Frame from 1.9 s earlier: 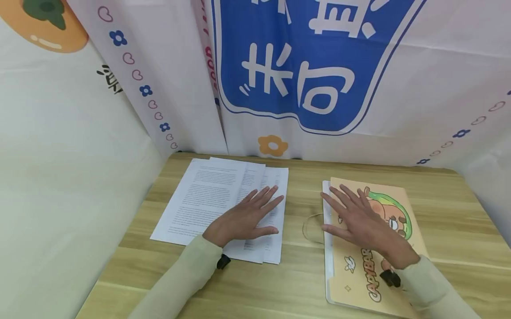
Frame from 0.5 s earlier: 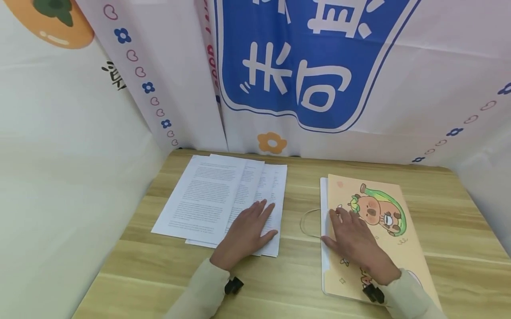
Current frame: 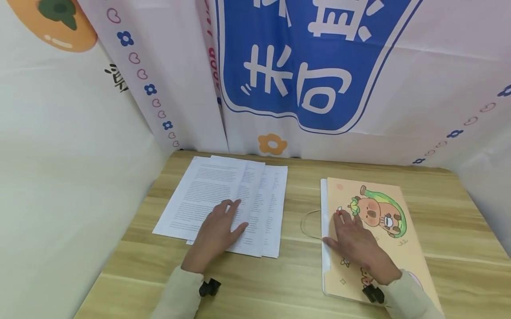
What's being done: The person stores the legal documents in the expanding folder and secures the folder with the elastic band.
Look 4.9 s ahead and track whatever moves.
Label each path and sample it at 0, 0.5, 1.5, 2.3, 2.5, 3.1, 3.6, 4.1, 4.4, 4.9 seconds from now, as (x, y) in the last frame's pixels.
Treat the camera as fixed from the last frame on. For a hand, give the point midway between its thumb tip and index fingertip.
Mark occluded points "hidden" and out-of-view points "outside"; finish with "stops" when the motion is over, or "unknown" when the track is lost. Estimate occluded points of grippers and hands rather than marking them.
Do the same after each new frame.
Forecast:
left hand: (237, 212) (216, 208) (176, 201) (176, 211) stops
right hand: (322, 226) (325, 225) (325, 228) (329, 232) (330, 233) (330, 234) (329, 232) (329, 232) (325, 229) (322, 230)

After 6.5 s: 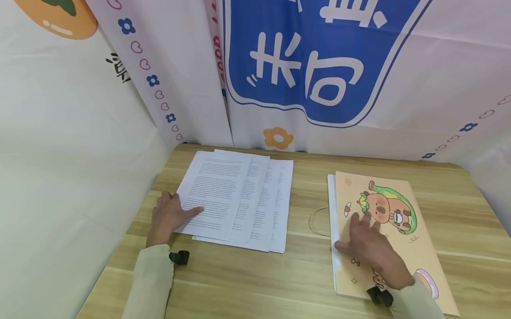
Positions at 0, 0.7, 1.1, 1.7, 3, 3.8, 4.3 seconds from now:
stapled white printed document: (207, 193) (206, 193) (209, 193) (211, 192) (209, 194) (213, 185) (251, 193)
left hand: (184, 203) (183, 204) (184, 204) (183, 197) (169, 194) (173, 191) (208, 195)
right hand: (340, 229) (339, 235) (340, 223) (346, 218) (368, 213) (389, 207) (401, 202)

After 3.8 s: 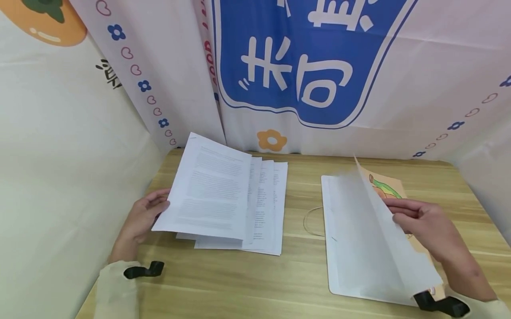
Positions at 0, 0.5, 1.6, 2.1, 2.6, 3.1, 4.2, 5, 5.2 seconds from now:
stapled white printed document: (208, 189) (245, 195) (284, 203) (290, 206) (294, 205) (290, 203) (303, 203) (308, 209) (308, 209)
left hand: (166, 196) (202, 199) (237, 202) (245, 202) (249, 201) (245, 198) (261, 202) (265, 211) (266, 212)
right hand: (381, 206) (392, 201) (396, 198) (392, 196) stops

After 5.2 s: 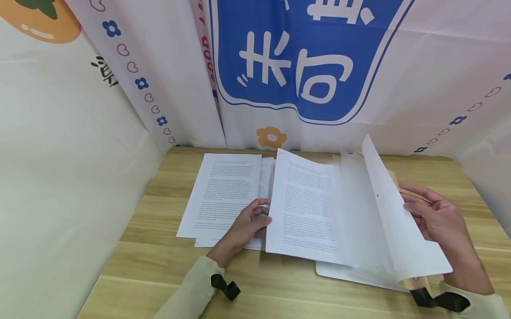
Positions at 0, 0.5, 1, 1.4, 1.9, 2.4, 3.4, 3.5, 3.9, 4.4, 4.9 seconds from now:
stapled white printed document: (308, 206) (310, 209) (309, 209) (313, 209) (322, 210) (329, 214) (347, 219) (349, 220) (353, 221) (357, 222) (357, 222)
left hand: (266, 210) (267, 212) (264, 215) (270, 212) (280, 211) (289, 211) (307, 218) (309, 219) (316, 222) (320, 224) (320, 223)

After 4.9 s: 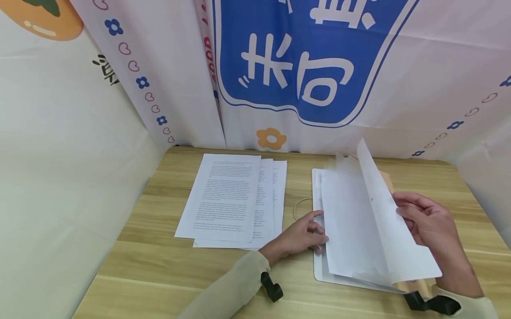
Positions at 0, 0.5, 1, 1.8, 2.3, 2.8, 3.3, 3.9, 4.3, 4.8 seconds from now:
left hand: (319, 224) (309, 229) (259, 215) (194, 201) (195, 205) (196, 205) (196, 200) (194, 197) (187, 194) (188, 196)
right hand: (386, 199) (383, 199) (381, 200) (379, 201) (379, 200) stops

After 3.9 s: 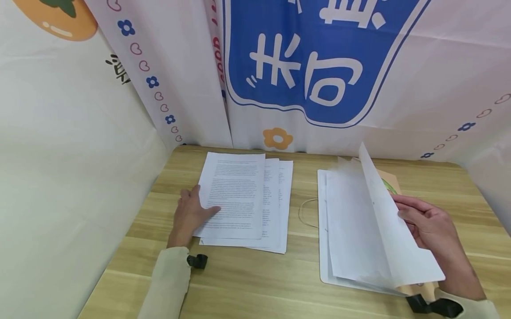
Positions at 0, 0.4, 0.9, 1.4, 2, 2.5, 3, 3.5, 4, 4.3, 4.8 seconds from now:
stapled white printed document: (230, 195) (232, 195) (234, 197) (238, 193) (248, 192) (268, 200) (283, 210) (284, 210) (283, 211) (281, 210) (285, 215)
left hand: (201, 195) (194, 192) (195, 194) (198, 192) (207, 191) (224, 195) (240, 198) (240, 195) (241, 197) (239, 194) (243, 197)
right hand: (386, 202) (386, 203) (383, 201) (390, 202) (394, 201) (397, 201) stops

